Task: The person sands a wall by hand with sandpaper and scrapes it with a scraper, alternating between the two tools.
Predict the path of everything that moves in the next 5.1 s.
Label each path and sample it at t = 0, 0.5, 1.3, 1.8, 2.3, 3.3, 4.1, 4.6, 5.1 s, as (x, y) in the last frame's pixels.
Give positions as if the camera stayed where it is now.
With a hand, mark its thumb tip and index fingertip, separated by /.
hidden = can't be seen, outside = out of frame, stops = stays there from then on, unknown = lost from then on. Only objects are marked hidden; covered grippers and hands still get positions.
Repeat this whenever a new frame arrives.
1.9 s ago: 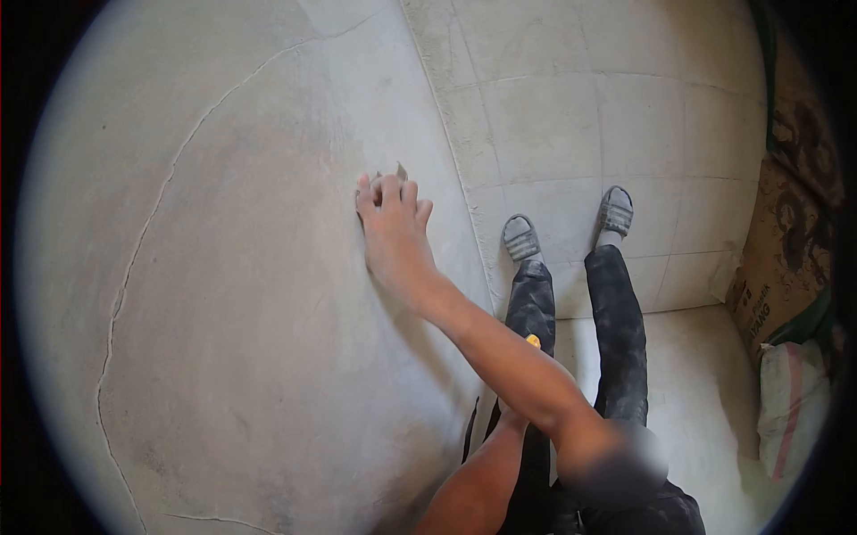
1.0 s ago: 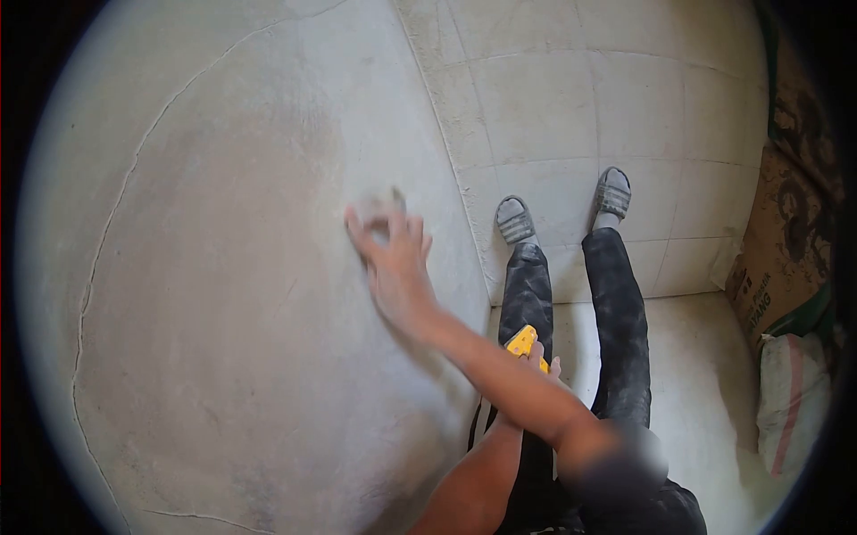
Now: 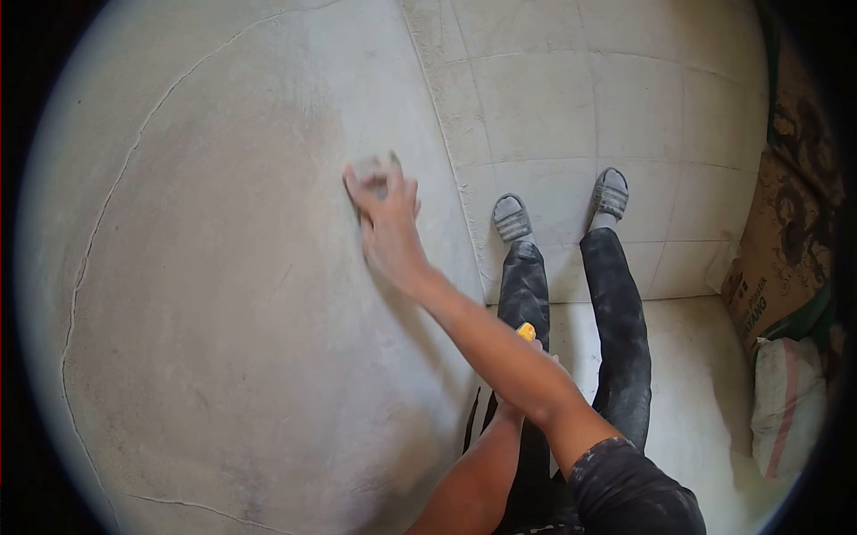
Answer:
folded brown sandpaper: (374, 170) (378, 208) (373, 180) (385, 273) (373, 181) (381, 280) (372, 239) (379, 304) (370, 282)
right hand: (370, 222)/(343, 178) (372, 253)/(346, 215) (369, 221)/(347, 173) (385, 308)/(356, 270) (372, 222)/(344, 187) (377, 308)/(359, 281) (363, 272)/(353, 246) (374, 328)/(361, 306) (366, 302)/(350, 282)

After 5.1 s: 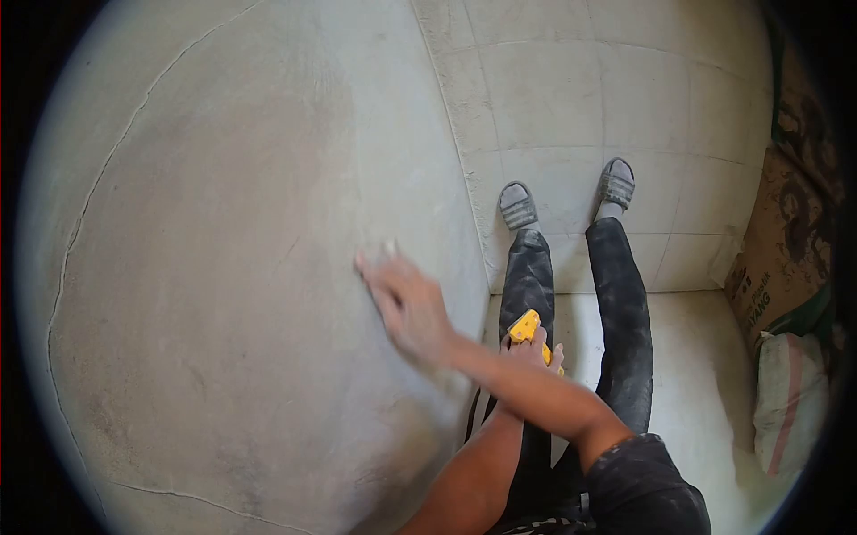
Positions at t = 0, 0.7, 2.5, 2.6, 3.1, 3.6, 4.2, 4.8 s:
folded brown sandpaper: (379, 257) (384, 262) (372, 158) (372, 168) (342, 237) (359, 160) (319, 108) (324, 72)
yellow scraper: (525, 328) (525, 324) hidden (533, 313) (523, 318) (526, 304) hidden hidden
left hand: (556, 348)/(540, 334) (559, 345)/(538, 325) (546, 349)/(546, 336) (558, 348)/(543, 330) (563, 355)/(546, 335) (552, 340)/(534, 316) stops
right hand: (374, 278)/(358, 257) (376, 276)/(363, 258) (370, 175)/(362, 156) (368, 190)/(361, 166) (341, 276)/(330, 253) (349, 178)/(345, 167) (312, 126)/(306, 107) (318, 91)/(314, 74)

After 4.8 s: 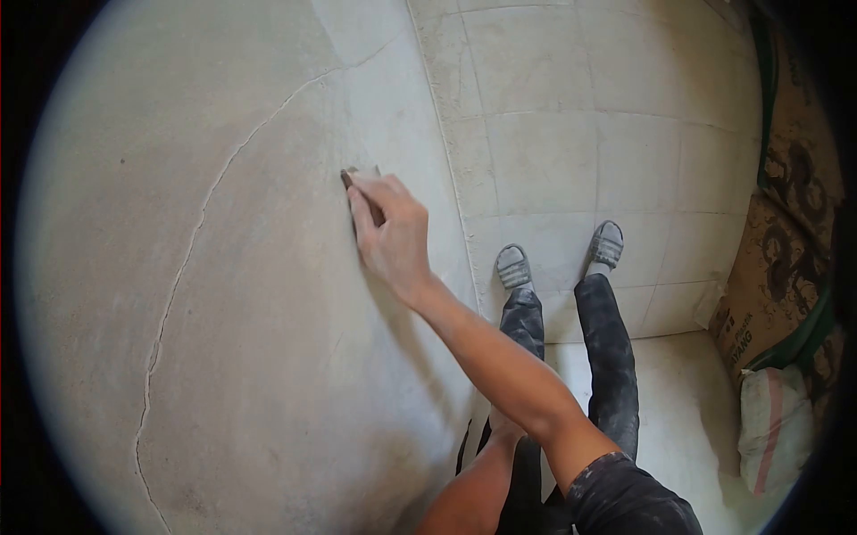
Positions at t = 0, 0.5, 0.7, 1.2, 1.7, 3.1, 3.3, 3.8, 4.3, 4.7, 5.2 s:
folded brown sandpaper: (360, 178) (359, 169) (354, 198) (358, 243) (362, 204) hidden hidden hidden hidden hidden hidden
yellow scraper: hidden hidden hidden (526, 364) hidden outside hidden hidden hidden hidden hidden
left hand: (543, 398)/(529, 376) (546, 401)/(532, 378) (547, 401)/(533, 379) (542, 405)/(529, 381) (546, 407)/(532, 383) outside unknown
right hand: (355, 197)/(351, 178) (353, 186)/(352, 171) (350, 222)/(343, 206) (354, 258)/(349, 245) (359, 226)/(356, 221) unknown

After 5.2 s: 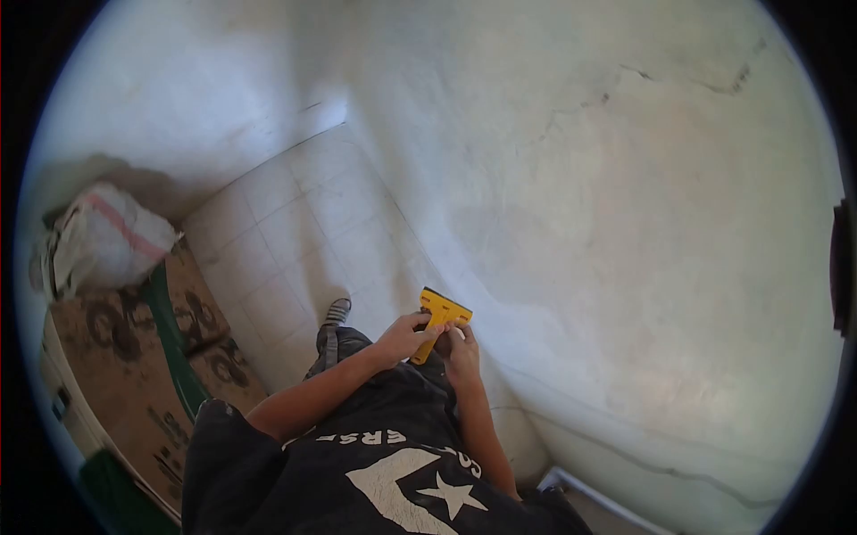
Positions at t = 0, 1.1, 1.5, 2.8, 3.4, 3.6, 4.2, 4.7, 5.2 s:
folded brown sandpaper: (443, 345) (435, 315) (448, 292) (446, 281) (456, 288) (454, 293) (449, 300) (451, 295) (443, 287)
yellow scraper: (442, 313) (427, 339) (425, 335) stops
left hand: (441, 326)/(446, 327) (422, 306)/(416, 304) (438, 291)/(432, 283) (440, 279)/(433, 273) (432, 282)/(430, 282) (428, 283)/(431, 281) (420, 282)/(427, 280) (428, 281)/(429, 279) (435, 278)/(431, 271)
right hand: (450, 325)/(450, 320) (446, 366)/(455, 364) (438, 355)/(446, 346) (440, 355)/(447, 348) (449, 358)/(451, 348) (453, 363)/(454, 354) (451, 368)/(452, 358) (451, 366)/(453, 358) (441, 351)/(445, 342)

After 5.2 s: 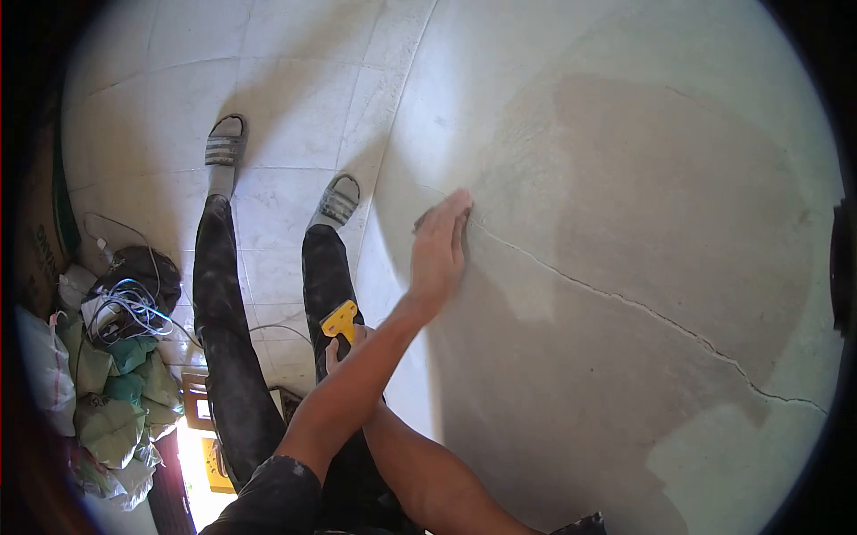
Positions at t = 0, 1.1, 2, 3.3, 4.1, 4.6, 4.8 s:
folded brown sandpaper: (439, 218) (444, 244) (453, 232) (461, 221) (458, 197) (466, 185) (465, 170)
yellow scraper: (340, 320) (338, 318) (336, 318) (329, 315) (315, 314) stops
left hand: (461, 221)/(467, 199) (460, 235)/(463, 216) (470, 223)/(472, 204) (475, 217)/(477, 202) (481, 195)/(482, 174) (490, 193)/(496, 174) (492, 171)/(499, 153)
right hand: (339, 341)/(358, 330) (337, 339)/(357, 326) (335, 342)/(356, 331) (333, 336)/(354, 321) (322, 335)/(343, 317) (331, 354)/(337, 335) (320, 351)/(335, 328)

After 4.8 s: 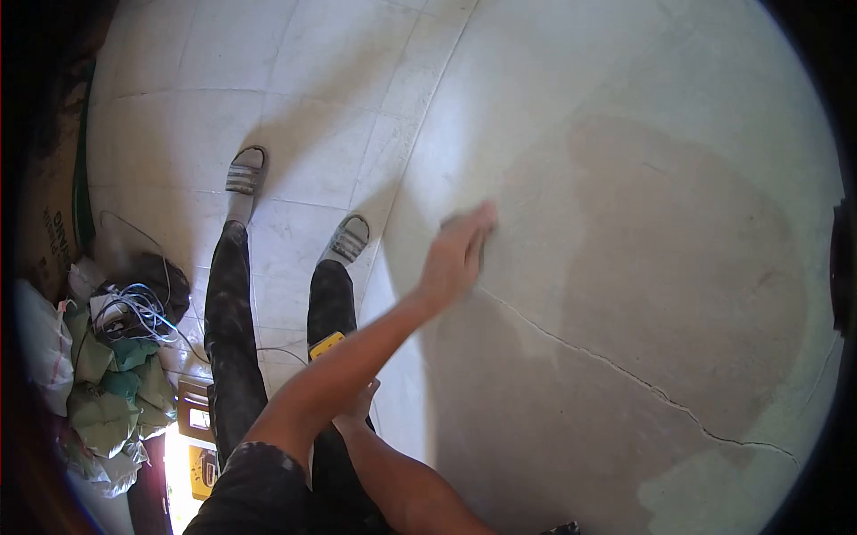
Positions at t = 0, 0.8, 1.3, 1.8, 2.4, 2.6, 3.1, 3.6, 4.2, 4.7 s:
folded brown sandpaper: (467, 223) (460, 251) (460, 204) (486, 245) (481, 207) (496, 279) (485, 165) (540, 260) (494, 245) (501, 259)
yellow scraper: (327, 346) (346, 347) (341, 340) (342, 343) (344, 354) (346, 360) (345, 361) stops
left hand: (487, 233)/(494, 217) (494, 243)/(499, 227) (484, 206)/(491, 187) (511, 254)/(516, 224) (512, 232)/(521, 201) (533, 290)/(543, 255) (503, 184)/(506, 160) (561, 271)/(575, 241) (523, 257)/(538, 228) (531, 273)/(547, 246)

